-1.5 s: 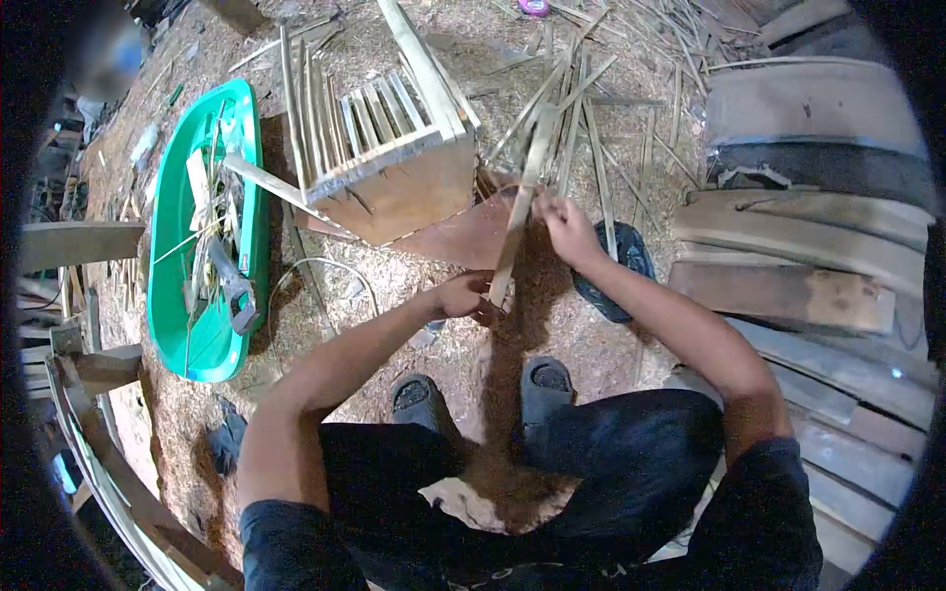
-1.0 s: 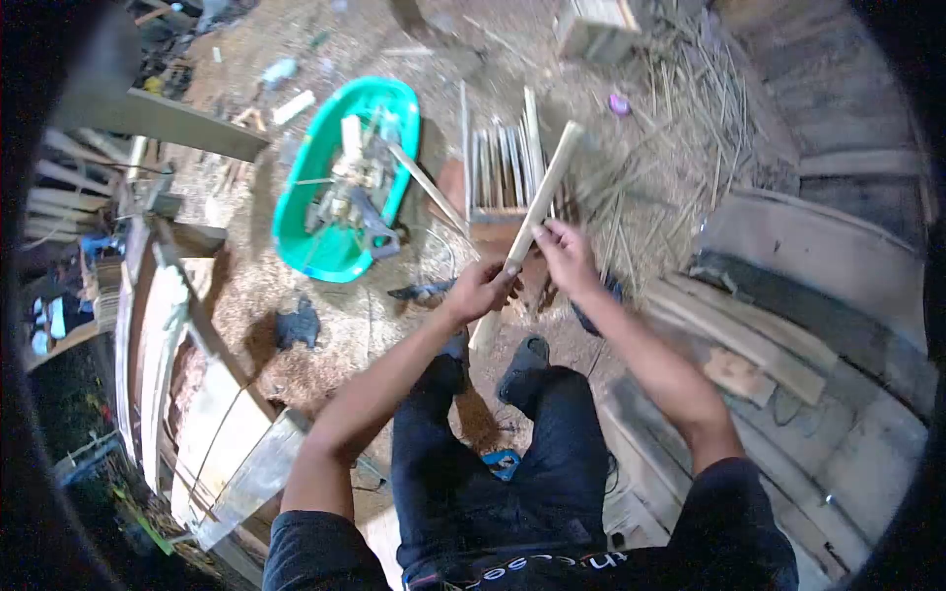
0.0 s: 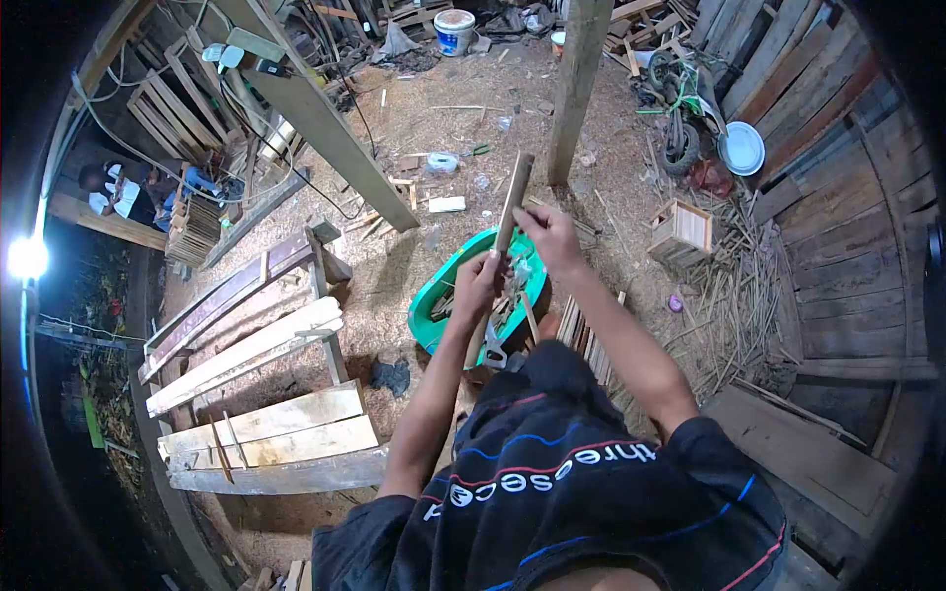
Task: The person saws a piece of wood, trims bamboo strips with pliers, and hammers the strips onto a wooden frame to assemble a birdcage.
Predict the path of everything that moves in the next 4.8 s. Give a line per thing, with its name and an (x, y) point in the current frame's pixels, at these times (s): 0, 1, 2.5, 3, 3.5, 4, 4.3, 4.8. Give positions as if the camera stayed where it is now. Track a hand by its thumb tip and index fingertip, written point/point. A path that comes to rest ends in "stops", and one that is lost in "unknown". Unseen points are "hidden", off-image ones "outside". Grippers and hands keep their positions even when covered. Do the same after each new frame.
long flat bamboo strip: (500, 251) (452, 135) (447, 128) (409, 95) (374, 188) (385, 486) (403, 555) outside
green and yellow handled pliers: hidden hidden (461, 113) (435, 71) (370, 142) (344, 435) (342, 504) (329, 553)
left hand: (495, 251)/(509, 263) (450, 129)/(452, 131) (443, 123)/(449, 125) (409, 92)/(417, 96) (374, 186)/(379, 187) (374, 474)/(373, 469) (386, 545)/(389, 540) outside
right hand: (518, 215)/(515, 221) (465, 107)/(465, 109) (462, 109)/(464, 113) (442, 70)/(441, 68) (381, 133)/(368, 149) (343, 437)/(356, 446) (359, 521)/(369, 515) (341, 570)/(344, 564)

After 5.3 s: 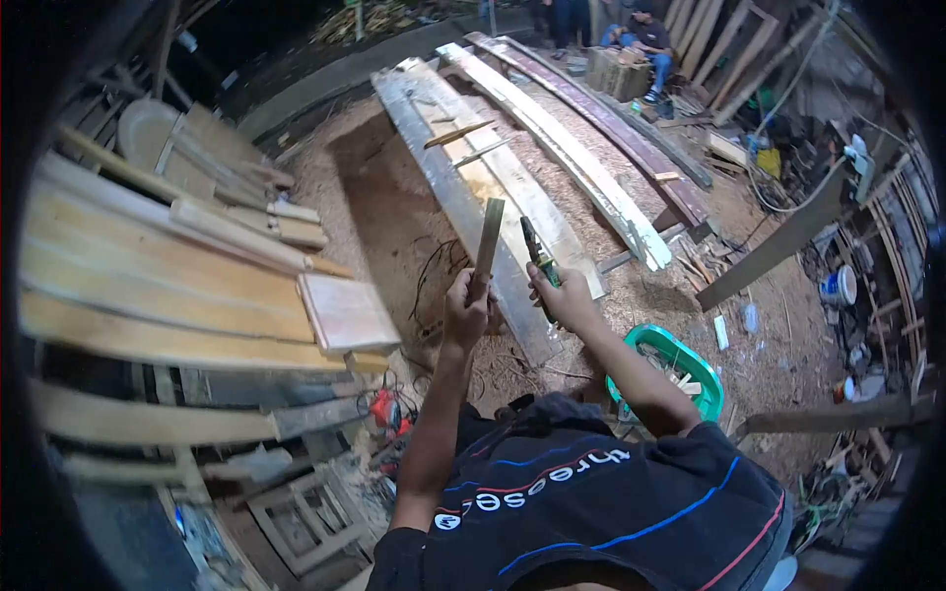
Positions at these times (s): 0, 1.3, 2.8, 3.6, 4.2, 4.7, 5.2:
long flat bamboo strip: (477, 290) (513, 288) (623, 538) (643, 506) stops
green and yellow handled pliers: (541, 259) (541, 295) (543, 308) stops
wooden-handled hammer: hidden hidden (570, 509) (570, 509) (572, 508) (617, 528) (617, 523)
left hand: (485, 276)/(490, 283) (518, 279)/(519, 282) (564, 523)/(562, 525) (609, 499)/(607, 498) (631, 501)/(635, 496) stops
right hand: (531, 269)/(537, 290) (534, 292)/(542, 292) (579, 556)/(579, 553) (568, 511)/(564, 513) (567, 502)/(562, 505) (610, 512)/(605, 515) (615, 507)/(611, 511)

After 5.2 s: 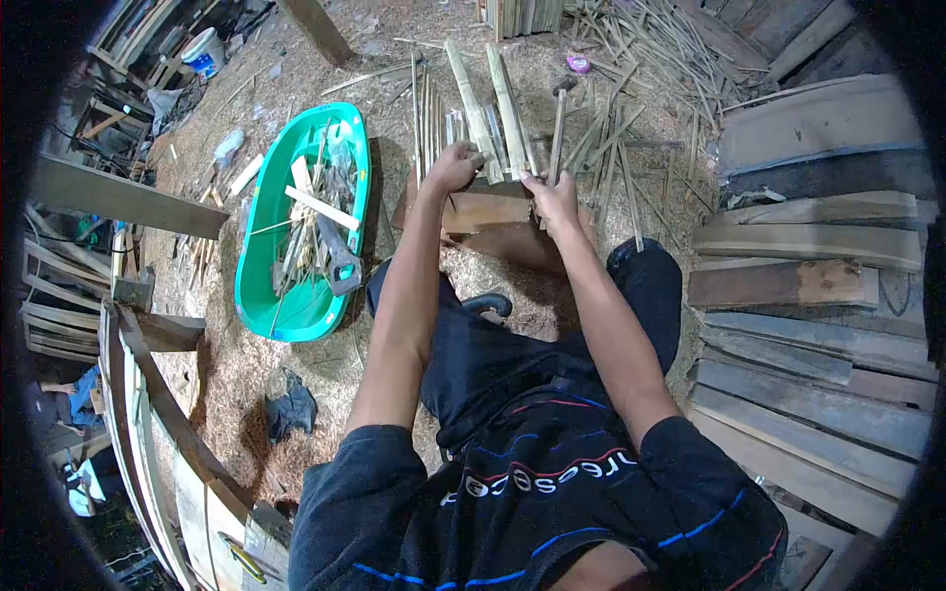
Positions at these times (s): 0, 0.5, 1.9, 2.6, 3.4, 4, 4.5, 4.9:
wooden-handled hammer: (556, 145) (557, 148) (540, 165) (538, 149) (539, 191) (536, 192) (534, 168) (542, 141)
right hand: (523, 174)/(539, 175) (524, 181)/(541, 182) (562, 229)/(563, 222) (565, 219)/(568, 205) (565, 229)/(576, 228) (564, 230)/(573, 235) (561, 226)/(567, 210) (561, 216)/(565, 200)

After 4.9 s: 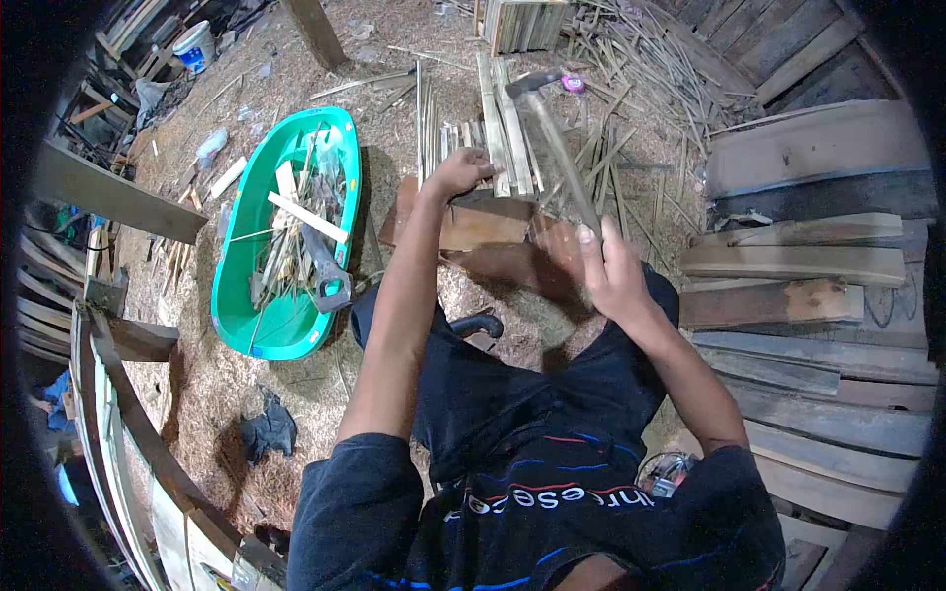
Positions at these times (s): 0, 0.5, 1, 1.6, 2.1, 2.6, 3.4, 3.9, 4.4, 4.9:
long flat bamboo strip: (492, 124) (493, 124) (493, 127) (493, 124) (492, 123) (493, 124) (492, 124) (497, 140) (509, 176) (510, 182)
wooden-handled hammer: (563, 160) (559, 212) (559, 172) (571, 167) (553, 223) (569, 166) (660, 140) (587, 129) (562, 195) (563, 195)
slatted birdcage frame with wooden base: (476, 160) (476, 160) (476, 160) (476, 160) (476, 160) (476, 160) (476, 160) (480, 166) (482, 198) (487, 205)
left hand: (500, 168)/(489, 166) (502, 170)/(492, 169) (497, 171)/(489, 168) (500, 171)/(490, 172) (500, 171)/(489, 172) (501, 169)/(493, 165) (501, 171)/(487, 162) (514, 201)/(497, 199) (441, 234)/(415, 206) (432, 263)/(429, 242)
right hand: (584, 239)/(585, 222) (590, 249)/(597, 252) (584, 244)/(588, 242) (592, 239)/(596, 244) (579, 263)/(588, 258) (599, 238)/(598, 233) (601, 230)/(597, 224) (568, 163)/(561, 166) (549, 232)/(552, 231) (557, 238)/(563, 230)

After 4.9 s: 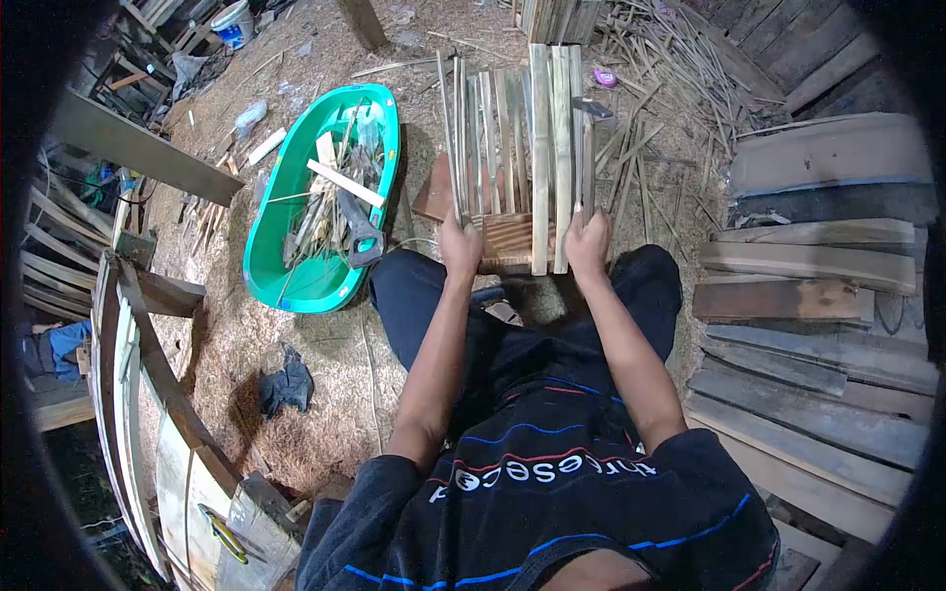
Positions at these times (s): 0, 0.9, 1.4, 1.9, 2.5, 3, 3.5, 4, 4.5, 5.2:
long flat bamboo strip: (540, 155) (588, 155) hidden hidden hidden hidden hidden hidden hidden hidden
wooden-handled hammer: (587, 170) (650, 181) (650, 85) (690, 127) (720, 166) (712, 159) (669, 180) (626, 66) (585, 107) (623, 168)
slatted birdcage frame with wooden base: (517, 174) (540, 167) (580, 165) (587, 175) (609, 190) (597, 174) (563, 164) (562, 164) (557, 178) (565, 193)
left hand: (464, 224)/(462, 205) (514, 225)/(497, 194) (609, 239)/(574, 195) (511, 127)/(486, 120) (549, 103)/(531, 84) (510, 70)/(515, 97) (501, 135)/(499, 144) (547, 149)/(536, 129) (545, 173)/(537, 154) (547, 248)/(553, 234)
right hand: (580, 208)/(586, 203) (623, 199)/(630, 194) (627, 107)/(629, 108) (664, 137)/(659, 132) (706, 162)/(687, 164) (700, 151)/(677, 151) (650, 175)/(636, 182) (625, 117)/(619, 112) (596, 154)/(591, 145) (624, 216)/(614, 214)

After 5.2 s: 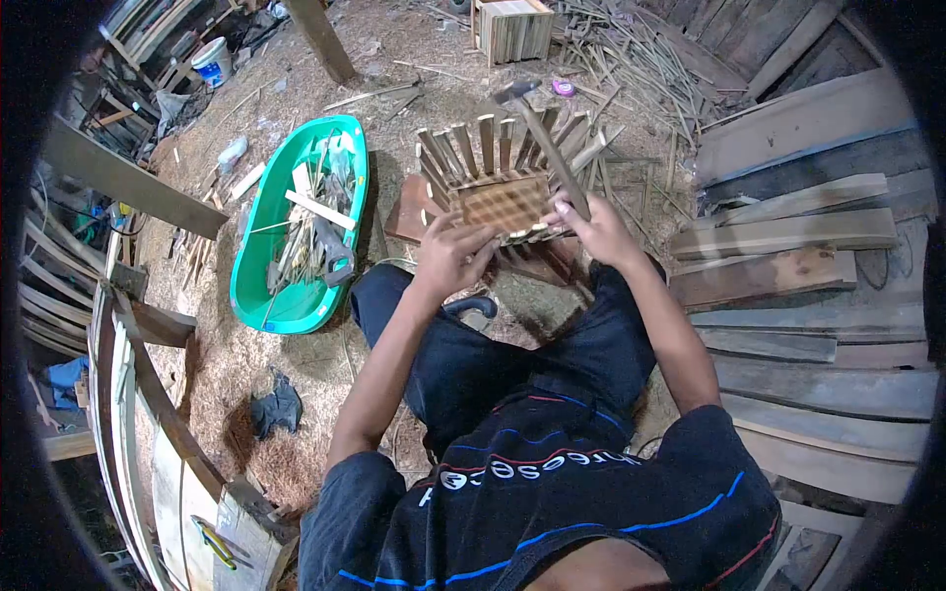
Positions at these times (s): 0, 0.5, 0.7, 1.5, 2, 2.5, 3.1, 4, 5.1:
wooden-handled hammer: (556, 160) (568, 203) (570, 214) (565, 194) (563, 184) (560, 178) (557, 174) (532, 100) (594, 165)
slatted birdcage frame with wooden base: (506, 192) (508, 206) (509, 212) (507, 200) (504, 201) (501, 196) (500, 194) (496, 176) (507, 166)
left hand: (491, 244)/(496, 230) (500, 291)/(506, 274) (500, 294)/(506, 279) (464, 265)/(467, 249) (421, 212)/(420, 211) (428, 216)/(425, 203) (417, 181)/(414, 184) (393, 173)/(411, 168) (487, 231)/(461, 214)
right hand: (562, 204)/(554, 205) (570, 250)/(566, 247) (572, 254)/(568, 253) (567, 233)/(561, 229) (564, 228)/(560, 225) (561, 222)/(556, 217) (560, 217)/(556, 214) (541, 146)/(538, 142) (574, 187)/(578, 181)

